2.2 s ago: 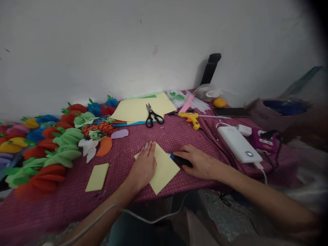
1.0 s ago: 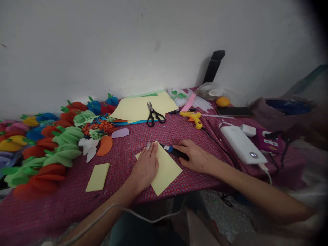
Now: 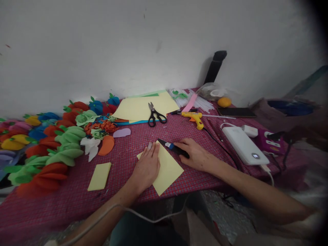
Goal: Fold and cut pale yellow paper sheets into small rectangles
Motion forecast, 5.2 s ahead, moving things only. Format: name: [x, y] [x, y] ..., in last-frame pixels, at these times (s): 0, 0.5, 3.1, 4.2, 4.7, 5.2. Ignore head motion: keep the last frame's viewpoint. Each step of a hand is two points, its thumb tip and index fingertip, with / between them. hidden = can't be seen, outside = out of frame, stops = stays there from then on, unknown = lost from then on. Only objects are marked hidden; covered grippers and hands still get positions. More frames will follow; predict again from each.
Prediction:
blue and black utility knife: [175, 149] [183, 133] [185, 124] stops
folded pale yellow paper: [162, 168] [162, 169] [156, 128] [154, 139] [154, 140] [152, 152]
right hand: [182, 155]/[173, 144] [188, 138]/[183, 129] [165, 116]/[161, 123] [163, 130]/[159, 130] [164, 133]/[159, 135] [162, 140]/[156, 144]

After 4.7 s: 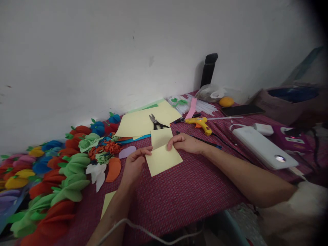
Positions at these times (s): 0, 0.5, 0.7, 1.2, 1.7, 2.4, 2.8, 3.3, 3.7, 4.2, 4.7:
folded pale yellow paper: [163, 159] [164, 172] [164, 174] [164, 173] [165, 173] [165, 167] [166, 165] [163, 149] [162, 156] [164, 157] [168, 162]
left hand: [147, 156]/[150, 155] [161, 159]/[161, 170] [162, 159]/[161, 170] [161, 160]/[160, 170] [159, 158]/[156, 169] [156, 154]/[157, 169] [157, 156]/[159, 169] [148, 150]/[153, 143] [151, 153]/[151, 145] [151, 155]/[154, 152] [153, 158]/[158, 157]
right hand: [173, 148]/[168, 152] [172, 157]/[167, 162] [172, 157]/[168, 162] [164, 156]/[164, 157] [164, 153]/[165, 158] [165, 150]/[166, 154] [165, 147]/[166, 152] [169, 135]/[168, 138] [166, 142]/[166, 145] [167, 143]/[169, 145] [166, 149]/[166, 150]

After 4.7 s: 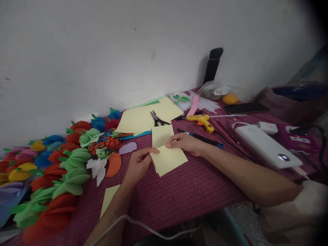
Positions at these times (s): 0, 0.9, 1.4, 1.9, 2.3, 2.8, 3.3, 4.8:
folded pale yellow paper: [168, 159] [168, 166] [167, 165] [168, 171] [168, 174] [167, 177] [168, 161] [167, 177]
left hand: [153, 155]/[158, 154] [162, 154]/[162, 160] [160, 154]/[161, 161] [163, 157]/[163, 166] [165, 160]/[161, 169] [165, 162]/[162, 171] [152, 153]/[151, 162] [163, 163]/[162, 170]
right hand: [167, 146]/[167, 147] [164, 151]/[167, 153] [165, 150]/[170, 157] [165, 153]/[175, 158] [166, 157]/[172, 162] [168, 159]/[173, 163] [171, 146]/[175, 150] [167, 163]/[171, 165]

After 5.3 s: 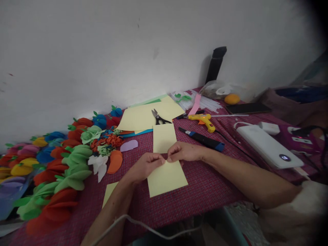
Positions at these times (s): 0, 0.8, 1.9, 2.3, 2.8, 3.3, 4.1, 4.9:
folded pale yellow paper: [167, 178] [165, 179] [166, 202] [165, 218] [173, 229] [170, 217] [175, 185] [176, 183]
left hand: [165, 161]/[163, 168] [166, 162]/[164, 170] [156, 185]/[155, 191] [156, 200]/[152, 208] [168, 207]/[164, 213] [171, 196]/[167, 201] [161, 180]/[163, 170] [174, 207]/[179, 184]
right hand: [169, 162]/[173, 164] [169, 162]/[172, 165] [170, 184]/[170, 183] [172, 199]/[175, 196] [182, 210]/[181, 206] [178, 201]/[181, 201] [190, 175]/[191, 172] [201, 144]/[198, 135]

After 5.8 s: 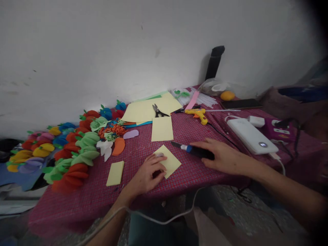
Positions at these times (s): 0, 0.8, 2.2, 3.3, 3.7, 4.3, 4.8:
blue and black utility knife: [196, 151] [198, 177] [199, 172] [197, 168] [200, 167] [195, 163] [191, 161]
left hand: [164, 173]/[167, 174] [169, 168]/[173, 158] unknown
right hand: [205, 158]/[191, 144] [209, 183]/[190, 168] [209, 178]/[191, 163] [207, 175]/[189, 161] [209, 174]/[192, 160] [203, 170]/[188, 157] [199, 168]/[184, 156]

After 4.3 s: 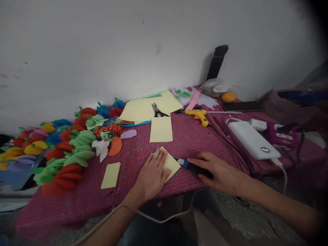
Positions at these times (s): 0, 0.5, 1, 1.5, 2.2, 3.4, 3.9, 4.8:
blue and black utility knife: [194, 167] [190, 165] [192, 165] [190, 162] [188, 162] [185, 158] stops
right hand: [203, 174]/[187, 161] [199, 172]/[184, 159] [200, 171]/[185, 158] [198, 169]/[184, 156] [197, 168]/[184, 156] [191, 163]/[179, 152] stops

